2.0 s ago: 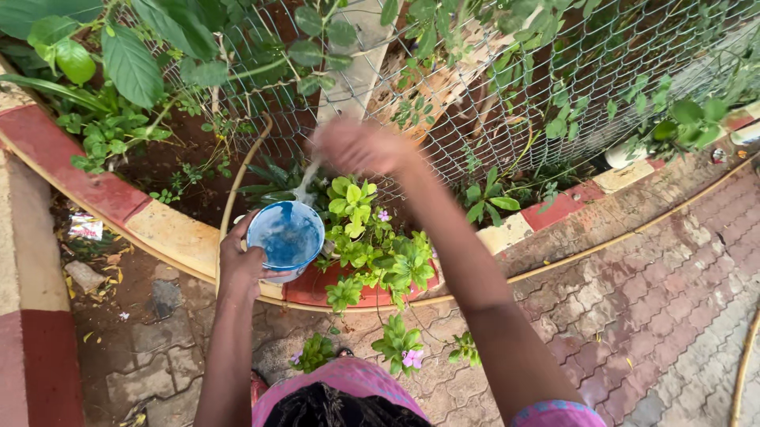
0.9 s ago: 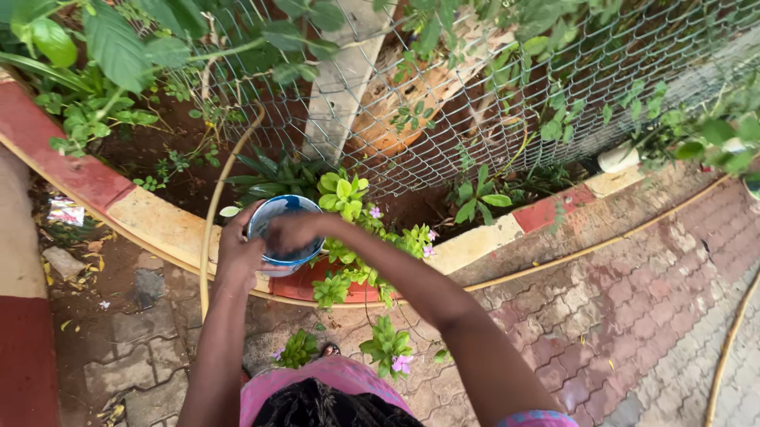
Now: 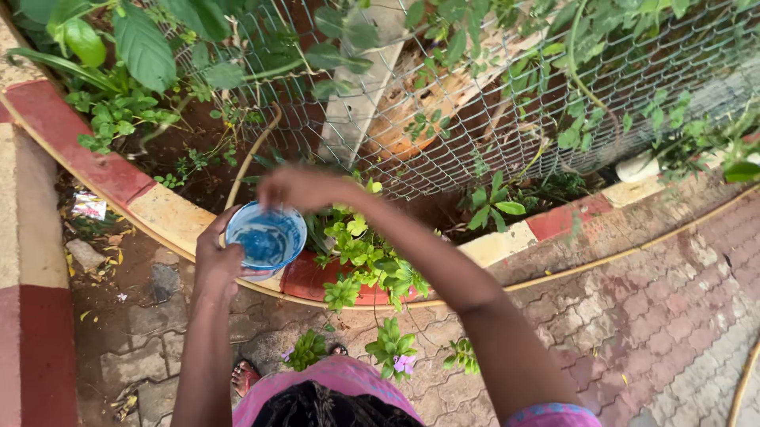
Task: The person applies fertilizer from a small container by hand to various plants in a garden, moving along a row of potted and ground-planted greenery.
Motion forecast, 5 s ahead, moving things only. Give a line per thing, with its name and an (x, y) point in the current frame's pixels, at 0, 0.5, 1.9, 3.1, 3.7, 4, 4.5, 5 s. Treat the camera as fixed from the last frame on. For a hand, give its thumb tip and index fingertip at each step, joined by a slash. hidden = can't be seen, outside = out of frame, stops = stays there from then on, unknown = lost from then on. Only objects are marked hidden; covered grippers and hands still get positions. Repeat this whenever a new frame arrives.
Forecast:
small blue and white plastic tub: (266, 240) (293, 234) (276, 244) (98, 307) outside outside outside outside
left hand: (239, 253)/(241, 205) (268, 245)/(271, 200) (252, 260)/(244, 215) (66, 312)/(56, 276) outside outside outside outside
right hand: (274, 207)/(269, 206) (388, 116)/(387, 134) (320, 66)/(317, 71) (89, 306)/(88, 299) outside outside outside outside

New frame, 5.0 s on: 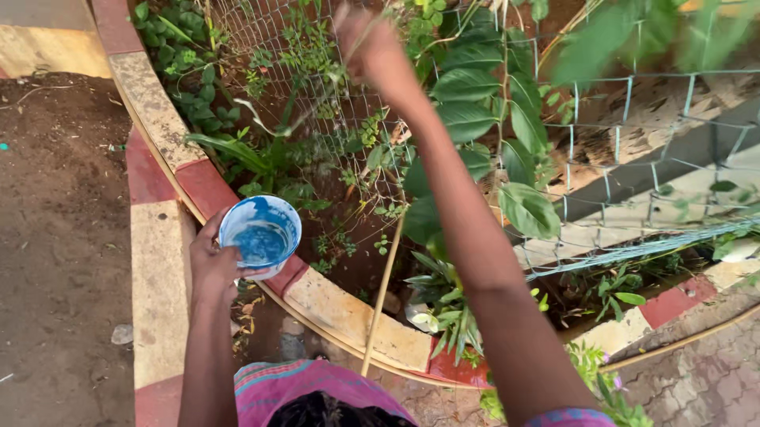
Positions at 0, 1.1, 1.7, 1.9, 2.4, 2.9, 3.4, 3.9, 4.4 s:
small blue and white plastic tub: (260, 236) (203, 148) (194, 137) (217, 133) (187, 119) (189, 116) (225, 132) (165, 100) (90, 6)
left hand: (237, 254)/(229, 208) (177, 162)/(182, 123) (175, 145)/(174, 108) (193, 142)/(196, 103) (163, 133)/(159, 92) (164, 134)/(160, 95) (201, 146)/(197, 107) (140, 112)/(136, 77) (55, 11)/outside
right hand: (341, 58)/(349, 63) outside (205, 117)/(203, 112) (214, 162)/(220, 159) outside (261, 27)/(258, 25) (223, 150)/(212, 150) outside outside

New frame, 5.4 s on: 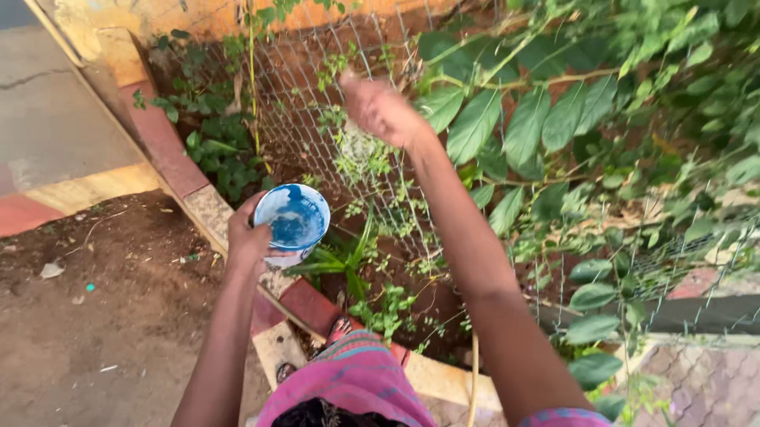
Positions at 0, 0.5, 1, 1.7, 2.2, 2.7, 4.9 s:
small blue and white plastic tub: (291, 222) (305, 159) (276, 134) (261, 110) (256, 123) (188, 104) outside
left hand: (268, 228)/(269, 189) (281, 169)/(281, 128) (253, 138)/(254, 101) (236, 109)/(237, 74) (231, 122)/(229, 88) (162, 116)/(159, 75) outside
right hand: (347, 101)/(350, 107) (291, 175)/(290, 174) outside (266, 94)/(257, 98) (286, 47)/(277, 54) unknown

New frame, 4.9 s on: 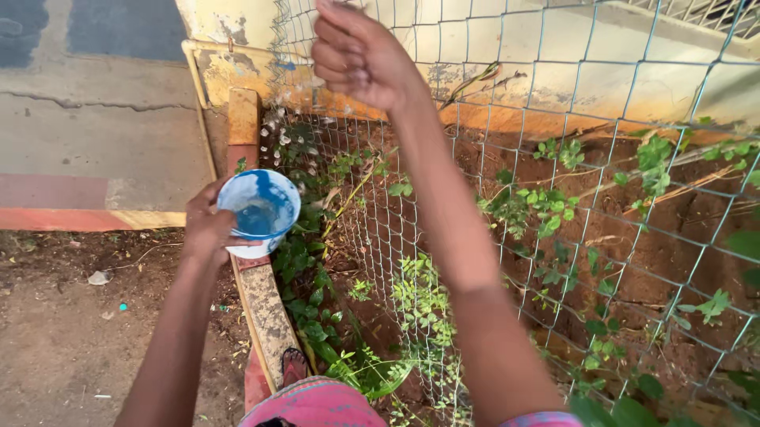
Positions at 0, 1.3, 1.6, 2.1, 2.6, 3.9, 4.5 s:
small blue and white plastic tub: (258, 210) (235, 187) (219, 147) (265, 101) (232, 89) (236, 96) (234, 152)
left hand: (234, 220)/(233, 178) (212, 197)/(206, 156) (194, 157)/(193, 120) (235, 105)/(242, 63) (203, 92)/(205, 55) (211, 96)/(214, 61) (204, 158)/(206, 118)
right hand: (331, 34)/(342, 60) (293, 16)/(300, 23) (336, 9)/outside (246, 135)/(252, 135) outside outside (322, 34)/(320, 30)

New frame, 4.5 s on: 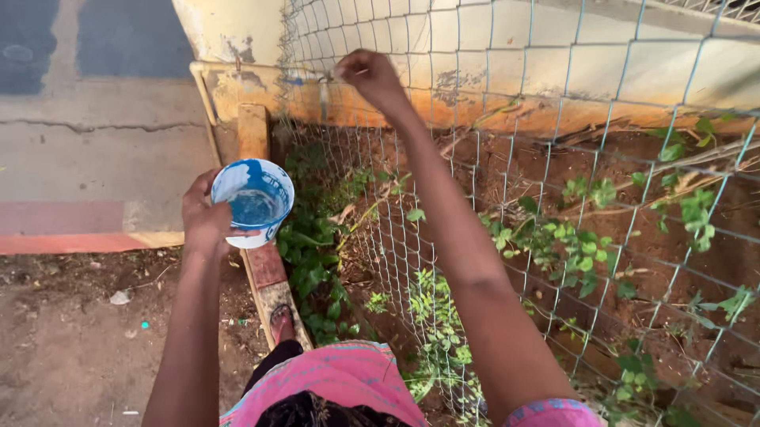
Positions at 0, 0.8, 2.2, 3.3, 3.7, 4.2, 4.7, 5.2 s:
small blue and white plastic tub: (252, 200) (293, 258) (272, 391) outside outside outside outside outside
left hand: (223, 210)/(222, 168) (268, 265)/(265, 221) (245, 402)/(250, 353) outside/(338, 412) outside/(364, 418) outside outside outside
right hand: (336, 75)/(333, 70) (349, 142)/(359, 161) (330, 319)/(325, 318) (327, 403)/(323, 393) (495, 408)/(496, 418) outside outside outside

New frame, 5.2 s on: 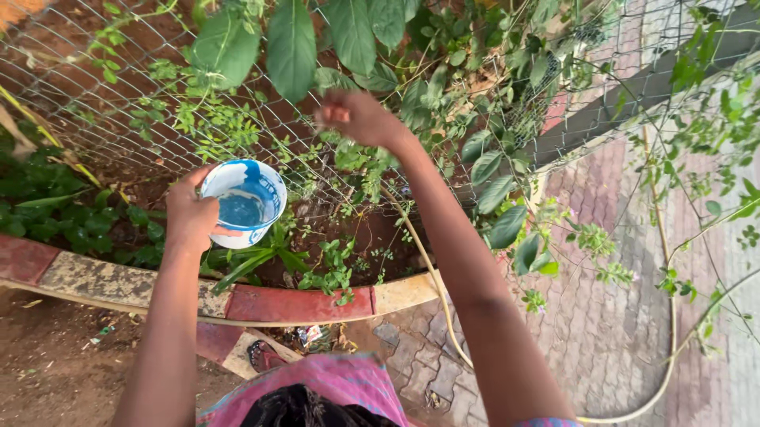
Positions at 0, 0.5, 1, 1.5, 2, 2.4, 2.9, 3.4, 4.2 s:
small blue and white plastic tub: (242, 202) (304, 216) (398, 245) (416, 238) (446, 240) (485, 249) (560, 305) (607, 323) (605, 256)
left hand: (211, 205)/(216, 163) (285, 213)/(294, 175) (379, 238)/(384, 209) (398, 236)/(402, 203) (436, 233)/(450, 209) (473, 246)/(476, 228) (535, 299)/(551, 285) (580, 312)/(592, 295) (592, 247)/(604, 237)
right hand: (329, 115)/(331, 115) (312, 216)/(303, 213) (430, 212)/(412, 215) (496, 174)/(487, 163) (463, 228)/(460, 215) (512, 255)/(517, 244) (585, 317)/(595, 305) (641, 341)/(648, 326) (557, 253)/(555, 252)

